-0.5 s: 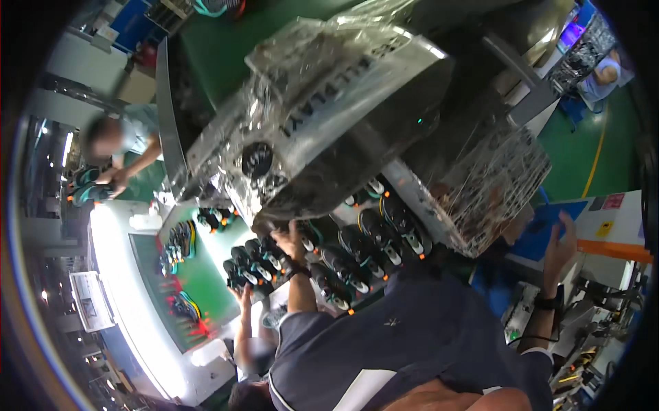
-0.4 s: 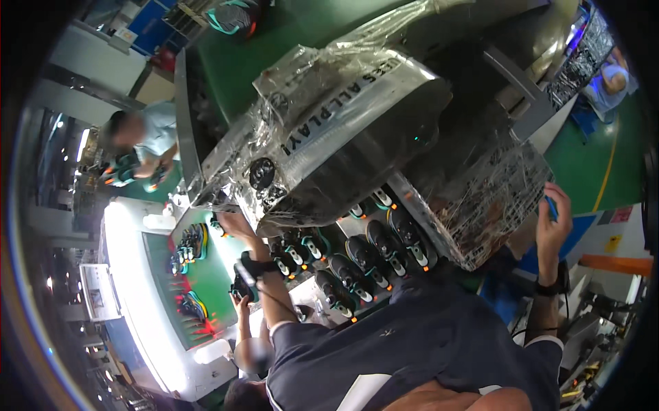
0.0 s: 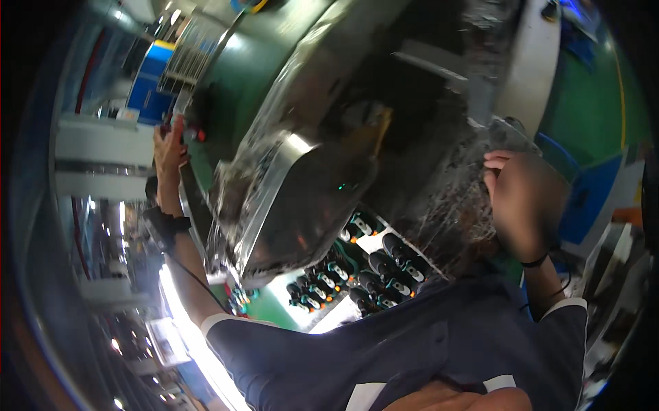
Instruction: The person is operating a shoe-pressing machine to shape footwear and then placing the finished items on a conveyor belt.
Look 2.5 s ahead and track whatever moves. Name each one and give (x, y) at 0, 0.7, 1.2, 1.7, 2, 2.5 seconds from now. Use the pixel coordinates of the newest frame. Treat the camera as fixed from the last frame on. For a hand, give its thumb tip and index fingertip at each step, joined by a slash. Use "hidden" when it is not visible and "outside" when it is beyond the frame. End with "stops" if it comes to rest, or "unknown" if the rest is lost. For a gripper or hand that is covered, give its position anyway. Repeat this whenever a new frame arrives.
black sneaker with teal and yellow sole: (194, 115) (325, 141) (444, 184) (440, 158) (469, 185) (593, 335)
left hand: (179, 121)/(165, 130) (262, 184)/(241, 136) (441, 183)/(438, 157) (447, 183)/(439, 156) (488, 228)/(478, 192) (606, 350)/(603, 347)
right hand: (493, 172)/(492, 165) (496, 248)/(535, 166) (484, 262)/(509, 209) (481, 218)/(490, 196) (511, 258)/(539, 225) unknown

